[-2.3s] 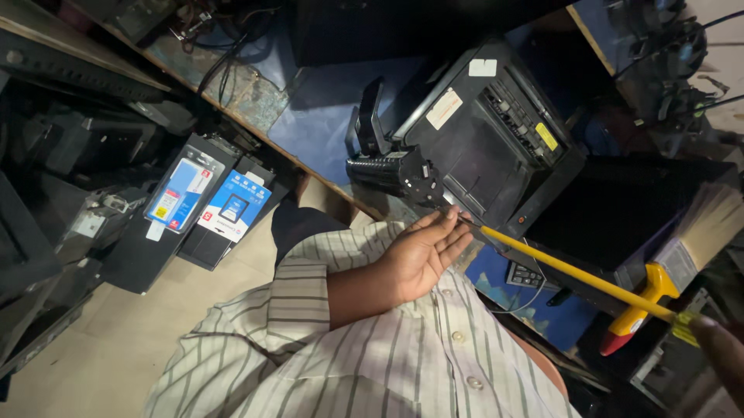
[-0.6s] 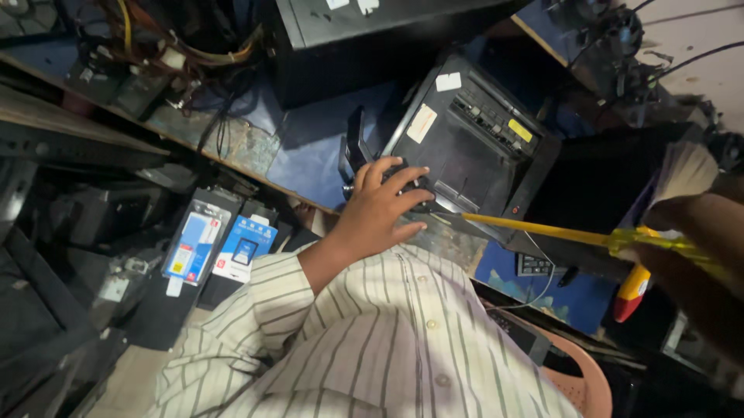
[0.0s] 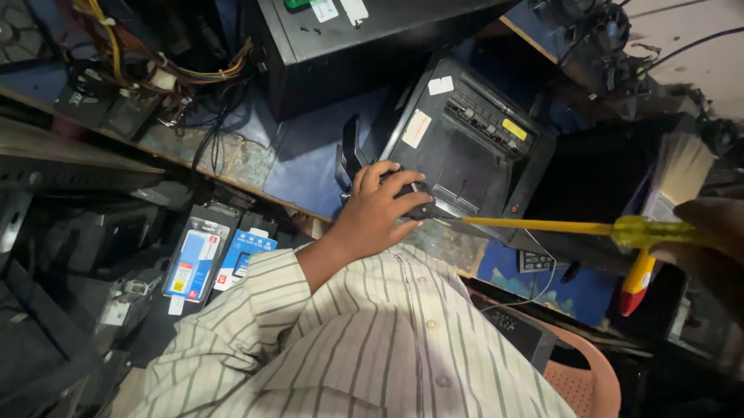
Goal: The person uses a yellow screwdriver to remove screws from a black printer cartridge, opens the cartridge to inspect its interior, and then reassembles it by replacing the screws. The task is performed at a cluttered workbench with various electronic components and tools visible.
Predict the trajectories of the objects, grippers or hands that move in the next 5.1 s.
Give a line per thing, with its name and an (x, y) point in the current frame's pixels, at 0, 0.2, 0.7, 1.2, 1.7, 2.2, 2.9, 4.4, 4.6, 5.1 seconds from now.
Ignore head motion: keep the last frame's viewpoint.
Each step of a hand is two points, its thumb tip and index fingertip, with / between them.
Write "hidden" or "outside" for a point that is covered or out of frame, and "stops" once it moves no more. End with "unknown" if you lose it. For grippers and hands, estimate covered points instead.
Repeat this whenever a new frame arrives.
yellow screwdriver: (581, 229) (592, 236) (584, 238) (591, 237) (592, 235) (596, 245) (523, 221) (534, 227) (532, 214) (518, 192)
black printer cartridge: (392, 194) (392, 195) (390, 195) (392, 194) (394, 194) (393, 195) (384, 201) (371, 184) (369, 184) (359, 175)
left hand: (416, 227)/(426, 201) (414, 228)/(425, 202) (413, 227)/(426, 186) (414, 227)/(425, 184) (415, 227)/(426, 183) (414, 227)/(425, 184) (395, 225)/(406, 181) (382, 211)/(390, 172) (382, 209)/(388, 170) (376, 202)/(384, 162)
right hand: (628, 259)/(641, 230) (626, 262)/(639, 235) (626, 266)/(640, 242) (628, 268)/(644, 247) (629, 271)/(647, 253) (628, 271)/(646, 252) (590, 264)/(591, 209) (567, 237)/(572, 185) (539, 229)/(558, 186) (531, 163)/(531, 138)

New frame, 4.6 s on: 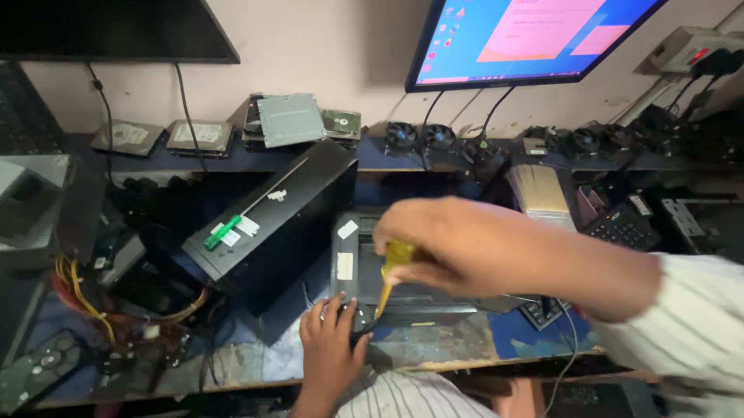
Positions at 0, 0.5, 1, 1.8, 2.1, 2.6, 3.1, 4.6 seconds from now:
yellow screwdriver: (389, 276) (396, 266) (393, 249) (383, 244) (386, 253) (386, 246) (389, 245) (515, 271)
left hand: (368, 337)/(352, 301) (360, 333)/(346, 297) (359, 327)/(345, 291) (364, 323)/(349, 287) (365, 323)/(350, 287) (366, 325)/(350, 289) (365, 324)/(350, 289) (346, 331)/(327, 307)
right hand: (402, 283)/(391, 250) (383, 244)/(380, 229) (386, 237)/(388, 218) (390, 227)/(368, 210) (396, 249)/(370, 226) (387, 245)/(377, 221) (385, 241)/(387, 222) (533, 264)/(541, 247)

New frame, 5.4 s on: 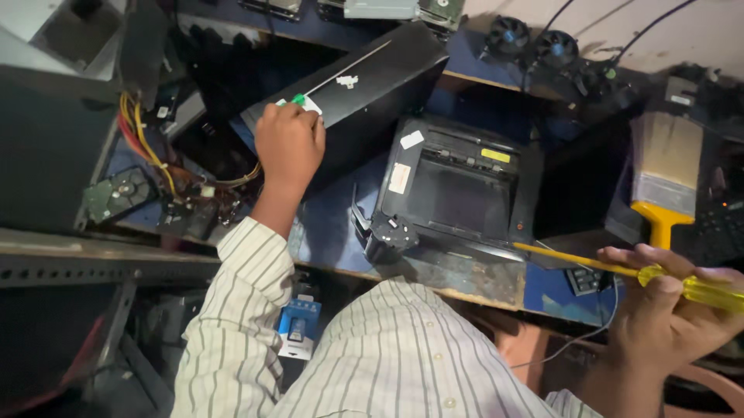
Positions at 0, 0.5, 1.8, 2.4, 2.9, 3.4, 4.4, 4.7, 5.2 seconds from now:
yellow screwdriver: (628, 272) (616, 287) (561, 267) (557, 265) (554, 250) (526, 245) (572, 255) (562, 230) (546, 219)
small metal screw: hidden hidden (383, 204) (388, 213) (383, 214) (368, 209) hidden hidden hidden
left hand: (320, 121)/(315, 121) (311, 127)/(315, 114) (374, 212)/(380, 203) (378, 215)/(384, 206) (378, 217)/(382, 209) (363, 210)/(368, 204) (375, 227)/(372, 211) (405, 245)/(384, 210) (409, 243)/(388, 209)
right hand: (663, 277)/(693, 273) (651, 294)/(683, 291) (631, 294)/(638, 291) (630, 285)/(635, 281) (634, 262)/(628, 255) (595, 248)/(592, 253) (657, 264)/(656, 261) (592, 226)/(609, 221) (560, 215)/(579, 205)

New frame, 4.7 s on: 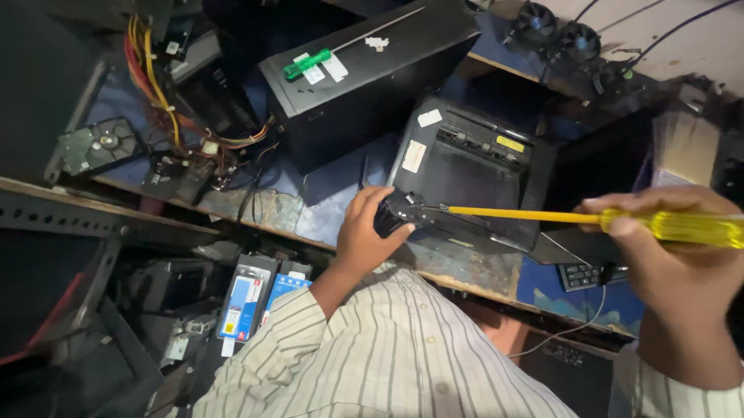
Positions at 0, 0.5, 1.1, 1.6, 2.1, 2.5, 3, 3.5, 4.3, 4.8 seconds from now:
yellow screwdriver: (587, 218) (574, 205) (573, 207) (567, 204) (528, 165) (501, 148) (482, 136) (490, 133) (477, 133) (483, 138)
left hand: (410, 228)/(391, 190) (414, 227)/(395, 189) (414, 226)/(396, 190) (415, 226)/(396, 190) (421, 217)/(414, 193) (423, 201)/(417, 193) (413, 200)/(419, 191) (432, 192)/(428, 179) (427, 194)/(430, 174) (438, 198)/(432, 175)
right hand: (619, 216)/(637, 211) (590, 201)/(611, 193) (589, 203)/(606, 188) (577, 201)/(599, 181) (518, 146)/(539, 141) (480, 122)/(504, 128) (477, 150)/(487, 100) (451, 147)/(492, 110) (459, 158)/(484, 97) (449, 150)/(473, 124)

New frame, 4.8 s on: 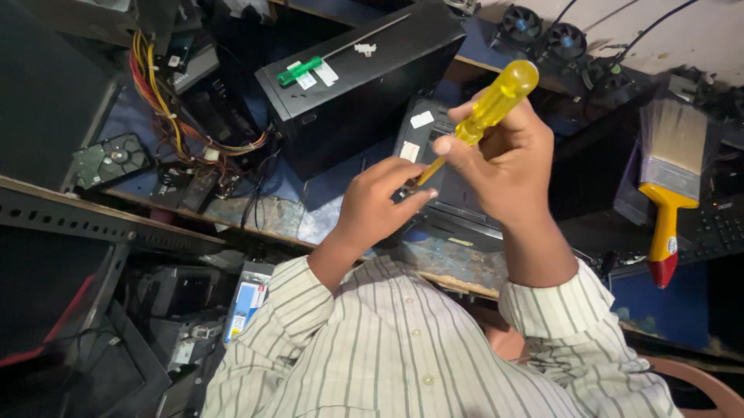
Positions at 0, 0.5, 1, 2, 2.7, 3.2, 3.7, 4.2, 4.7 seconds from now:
yellow screwdriver: (468, 129) (459, 122) (458, 120) (459, 121) (468, 127) (473, 123) (473, 104) (481, 114) (483, 113)
left hand: (432, 194)/(425, 171) (426, 192)/(423, 170) (419, 187)/(427, 163) (423, 200)/(420, 163) (413, 229)/(397, 184) (415, 225)/(400, 179) (411, 202)/(410, 195) (421, 225)/(400, 180) (420, 226)/(400, 182)
right hand: (436, 143)/(458, 117) (439, 146)/(455, 102) (448, 149)/(450, 110) (435, 153)/(428, 137) (433, 158)/(438, 148) (434, 156)/(442, 148) (505, 97)/(535, 21) (503, 102)/(535, 40) (499, 97)/(536, 43)

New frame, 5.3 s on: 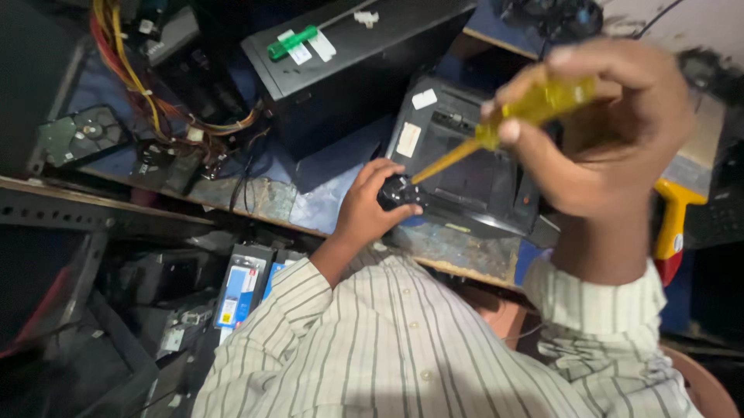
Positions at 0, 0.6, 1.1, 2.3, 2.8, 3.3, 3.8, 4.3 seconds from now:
yellow screwdriver: (492, 132) (491, 104) (493, 142) (528, 96) (615, 206) (467, 257) (480, 252) (483, 250)
black printer cartridge: (400, 194) (402, 192) (400, 191) (401, 190) (399, 191) (392, 201) (387, 247) (418, 269)
left hand: (419, 212)/(401, 171) (421, 212)/(404, 171) (418, 209)/(399, 167) (422, 209)/(403, 170) (419, 209)/(387, 156) (411, 217)/(375, 163) (408, 265)/(371, 215) (439, 284)/(398, 228)
right hand: (503, 111)/(545, 72) (512, 53)/(536, 98) (532, 184)/(531, 144) (521, 54)/(516, 90) (611, 183)/(599, 204) (450, 255)/(456, 246) (449, 249)/(450, 237) (450, 244)/(459, 233)

